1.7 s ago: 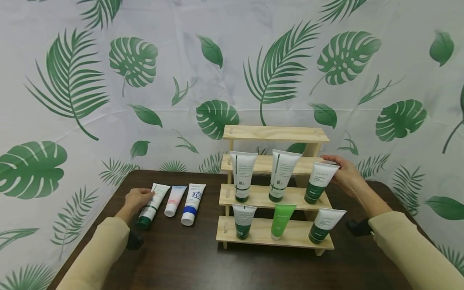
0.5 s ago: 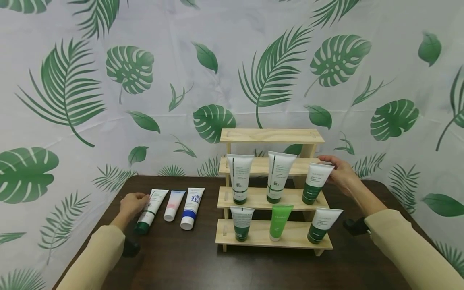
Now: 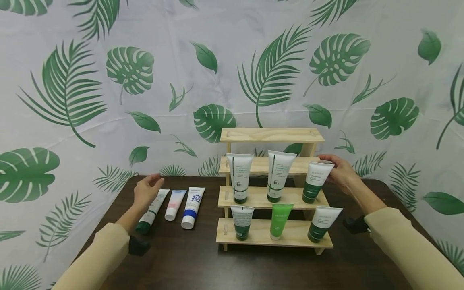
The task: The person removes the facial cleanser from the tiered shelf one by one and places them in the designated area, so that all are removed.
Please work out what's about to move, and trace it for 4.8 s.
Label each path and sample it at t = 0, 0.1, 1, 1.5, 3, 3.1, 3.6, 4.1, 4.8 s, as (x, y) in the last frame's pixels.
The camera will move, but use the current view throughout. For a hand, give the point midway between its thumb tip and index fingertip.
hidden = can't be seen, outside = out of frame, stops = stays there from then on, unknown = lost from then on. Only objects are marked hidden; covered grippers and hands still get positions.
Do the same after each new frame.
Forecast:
tall white tube with green cap: (240, 177) (240, 177) (240, 177) (240, 177) (229, 174) (224, 173) (192, 170) (164, 177) (138, 189)
left hand: (164, 177) (171, 174) (230, 173) (237, 173) (229, 168) (224, 166) (192, 163) (164, 167) (140, 178)

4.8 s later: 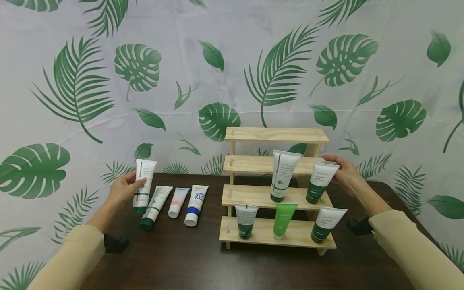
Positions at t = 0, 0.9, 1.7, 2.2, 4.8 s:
tall white tube with green cap: (143, 185) (134, 199) (138, 202) (136, 204) (134, 204)
left hand: (145, 174) (138, 191) (140, 193) (137, 193) (133, 191)

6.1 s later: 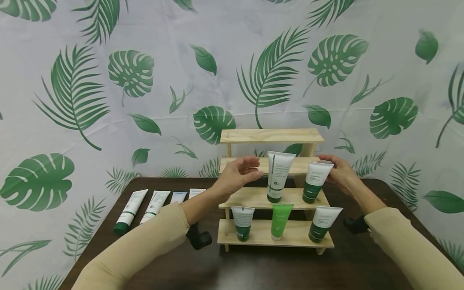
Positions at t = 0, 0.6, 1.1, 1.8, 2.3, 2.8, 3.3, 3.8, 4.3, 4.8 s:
tall white tube with green cap: (278, 176) (277, 176) (277, 177) (239, 164) (199, 200) (185, 257) (181, 268) (179, 268) stops
left hand: (262, 167) (279, 168) (280, 169) (239, 156) (202, 188) (192, 239) (187, 253) (186, 254) stops

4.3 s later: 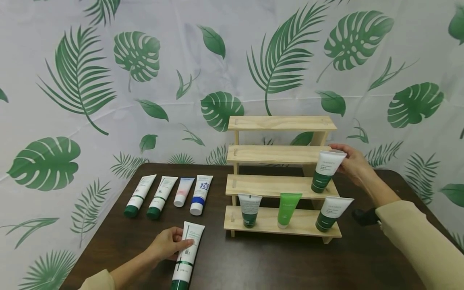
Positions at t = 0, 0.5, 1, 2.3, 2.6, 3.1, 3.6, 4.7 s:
half white, half dark green tube: (325, 171) (325, 171) (325, 171) (325, 171) (325, 171) (325, 172) (326, 172) (313, 162)
left hand: (193, 240) (190, 239) (186, 238) (303, 158) (317, 159) (327, 163) (330, 162) (317, 152)

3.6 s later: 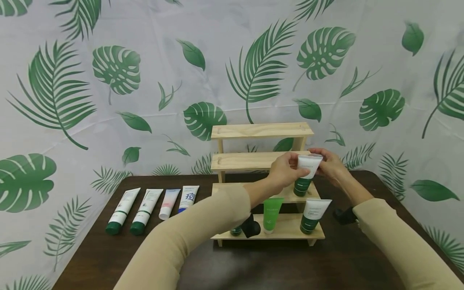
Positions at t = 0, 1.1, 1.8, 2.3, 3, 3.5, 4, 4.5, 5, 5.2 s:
half white, half dark green tube: (306, 175) (293, 166) (250, 153) (209, 162) (178, 203) (156, 231) (145, 253) (143, 262) stops
left hand: (307, 165) (294, 156) (250, 141) (209, 148) (180, 185) (158, 212) (151, 235) (153, 245) stops

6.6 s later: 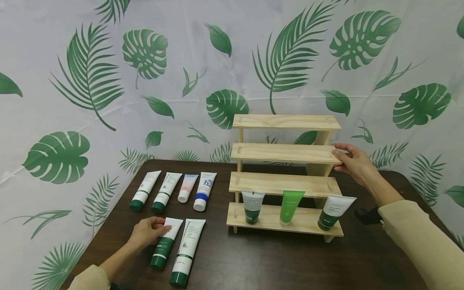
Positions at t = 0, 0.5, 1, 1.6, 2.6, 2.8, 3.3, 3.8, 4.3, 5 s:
small grey-white and green tube: (252, 207) (252, 207) (252, 207) (252, 207) (252, 207) (252, 207) (253, 208) (245, 206) (217, 202) (183, 205)
left hand: (170, 225) (169, 226) (165, 219) (206, 202) (252, 200) (253, 200) (254, 202) (246, 198) (218, 194) (183, 193)

